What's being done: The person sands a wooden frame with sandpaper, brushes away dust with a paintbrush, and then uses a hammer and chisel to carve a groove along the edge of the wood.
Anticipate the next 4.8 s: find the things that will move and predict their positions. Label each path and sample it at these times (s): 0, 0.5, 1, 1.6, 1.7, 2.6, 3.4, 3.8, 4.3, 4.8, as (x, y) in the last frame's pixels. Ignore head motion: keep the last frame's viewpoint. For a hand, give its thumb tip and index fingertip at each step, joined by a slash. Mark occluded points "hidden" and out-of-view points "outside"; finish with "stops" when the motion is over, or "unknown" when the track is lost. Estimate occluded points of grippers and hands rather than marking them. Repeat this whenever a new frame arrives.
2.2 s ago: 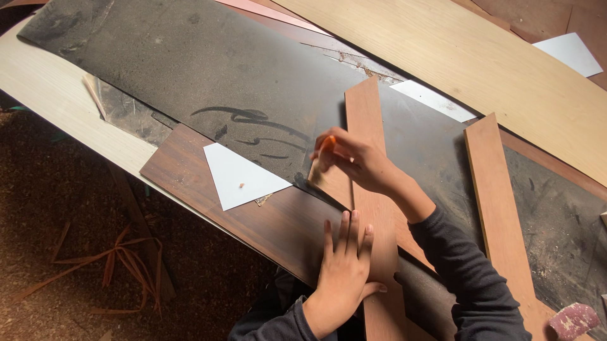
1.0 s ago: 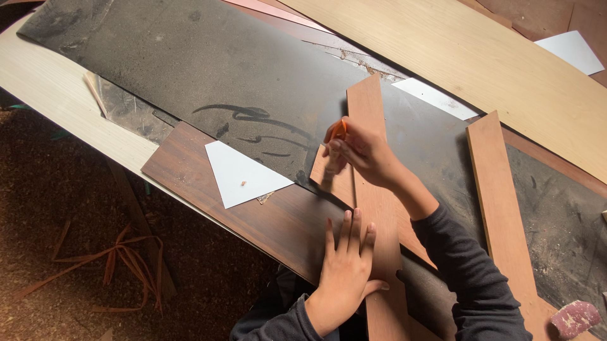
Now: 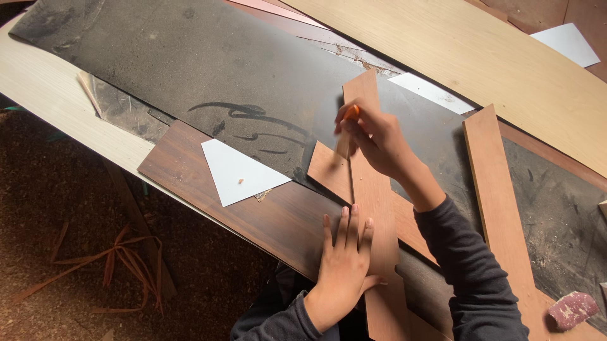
paintbrush with orange-tipped handle: (347, 134) (342, 148) (300, 124) (303, 137) (304, 107) (317, 118) (301, 132) (279, 115) (294, 139) (270, 116)
right hand: (342, 123)/(339, 123) (338, 133)/(333, 135) (307, 134)/(299, 127) (304, 129)/(298, 122) (301, 123)/(299, 113) (312, 108)/(313, 103) (309, 131)/(302, 125) (282, 135)/(284, 132) (284, 126)/(284, 131) (270, 126)/(270, 122)

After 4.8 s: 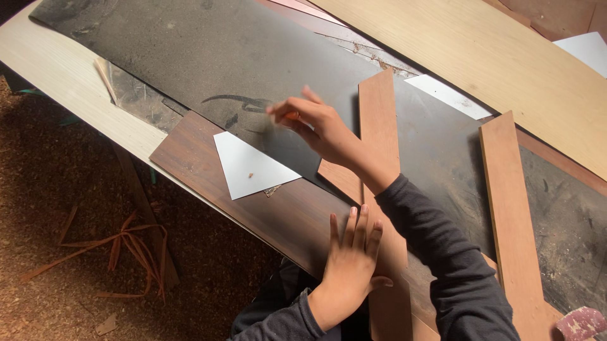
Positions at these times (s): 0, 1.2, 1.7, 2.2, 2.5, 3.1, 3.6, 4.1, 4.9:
paintbrush with orange-tipped handle: (283, 114) (314, 130) (332, 90) (327, 126) (353, 116) (356, 108) (347, 88) (351, 114) (355, 106)
right hand: (282, 124)/(282, 120) (309, 100)/(307, 113) (321, 87)/(328, 85) (318, 101)/(320, 106) (348, 80)/(346, 92) (347, 79)/(347, 92) (352, 64)/(350, 74) (334, 88)/(336, 95) (351, 70)/(352, 79)

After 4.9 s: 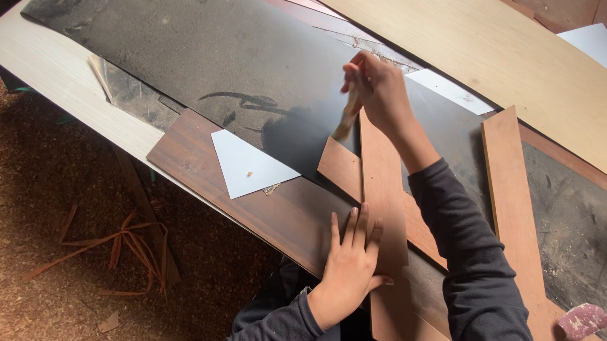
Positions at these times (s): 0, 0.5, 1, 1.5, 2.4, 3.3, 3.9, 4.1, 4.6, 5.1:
paintbrush with orange-tipped handle: (352, 104) (363, 62) (354, 130) (354, 147) (345, 183) (269, 121) (310, 159) (280, 123) (313, 135) (299, 148)
left hand: (390, 285)/(376, 219) (392, 285)/(377, 220) (391, 282)/(377, 219) (390, 281)/(377, 219) (393, 290)/(384, 239) stops
right hand: (348, 67)/(349, 76) (358, 57)/(359, 67) (350, 92)/(346, 106) (347, 117)/(348, 117) (330, 178)/(331, 173) (277, 135)/(275, 135) (286, 142)/(297, 153) (269, 128)/(266, 128) (297, 119)/(303, 131) (284, 137)/(291, 146)

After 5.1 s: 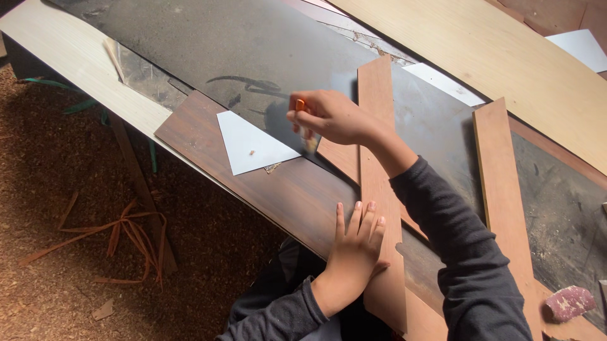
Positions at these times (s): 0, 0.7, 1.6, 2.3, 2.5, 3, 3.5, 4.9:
paintbrush with orange-tipped handle: (305, 126) (304, 95) (374, 85) (370, 130) (366, 140) (427, 148) (433, 229) outside
left hand: (387, 266)/(380, 218) (387, 265)/(380, 217) (389, 265)/(383, 217) (381, 270)/(378, 222) (381, 270)/(378, 221) (383, 270)/(380, 220) (417, 283)/(418, 220) outside
right hand: (292, 115)/(298, 125) (287, 100)/(303, 105) (363, 72)/(365, 73) (363, 106)/(362, 103) (361, 105)/(359, 113) (416, 166)/(417, 160) (419, 264)/(421, 257) outside

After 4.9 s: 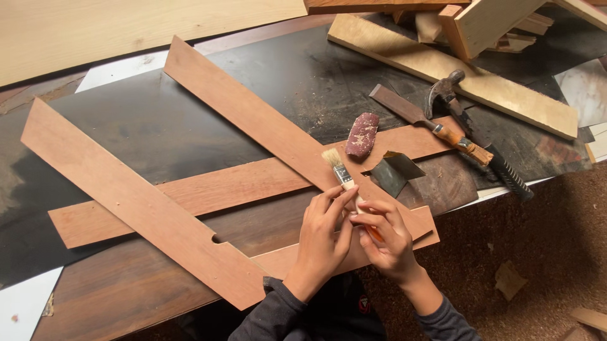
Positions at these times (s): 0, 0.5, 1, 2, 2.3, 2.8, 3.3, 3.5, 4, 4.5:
paintbrush with orange-tipped handle: (353, 193) (362, 146) (358, 116) (311, 83) (308, 86) (311, 90) stops
wood-handled chisel: (432, 126) (432, 126) (432, 126) (432, 126) (432, 126) (432, 126) (422, 124) (410, 128) (399, 131) (382, 147)
left hand: (349, 219)/(355, 185) (361, 160)/(363, 139) (359, 129)/(361, 113) (315, 88)/(312, 67) (312, 98)/(307, 77) (339, 99)/(333, 84) (418, 140)/(415, 128) (415, 153)/(420, 128) (404, 148)/(410, 127) (384, 158)/(391, 135)
right hand: (361, 228)/(355, 216) (370, 193)/(366, 170) (362, 158)/(361, 141) (319, 126)/(314, 108) (319, 126)/(314, 108) (397, 122)/(392, 111) (441, 141)/(451, 130) (425, 155)/(438, 145) (413, 158)/(419, 136) (393, 172)/(397, 149)

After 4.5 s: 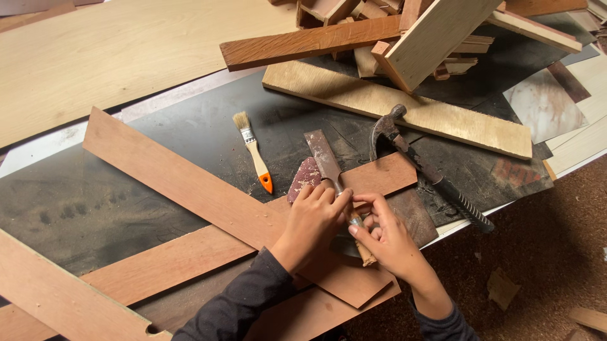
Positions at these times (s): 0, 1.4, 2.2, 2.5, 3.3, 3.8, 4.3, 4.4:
wood-handled chisel: (340, 197) (335, 203) (298, 236) (284, 242) (210, 275) (143, 315) outside outside
claw hammer with black grip: (430, 171) (389, 187) (342, 223) (330, 225) (259, 242) (198, 271) (153, 308) (149, 313)
left hand: (342, 212)/(346, 189) (333, 212)/(338, 201) (290, 246)/(297, 230) (276, 253)/(282, 237) (194, 292)/(197, 273) (119, 331)/(115, 316) outside outside
right hand: (352, 228)/(355, 200) (393, 201)/(399, 191) (347, 240)/(347, 224) (337, 244)/(335, 228) (275, 265)/(273, 249) (222, 291)/(216, 276) (180, 326)/(176, 311) (177, 331)/(172, 315)

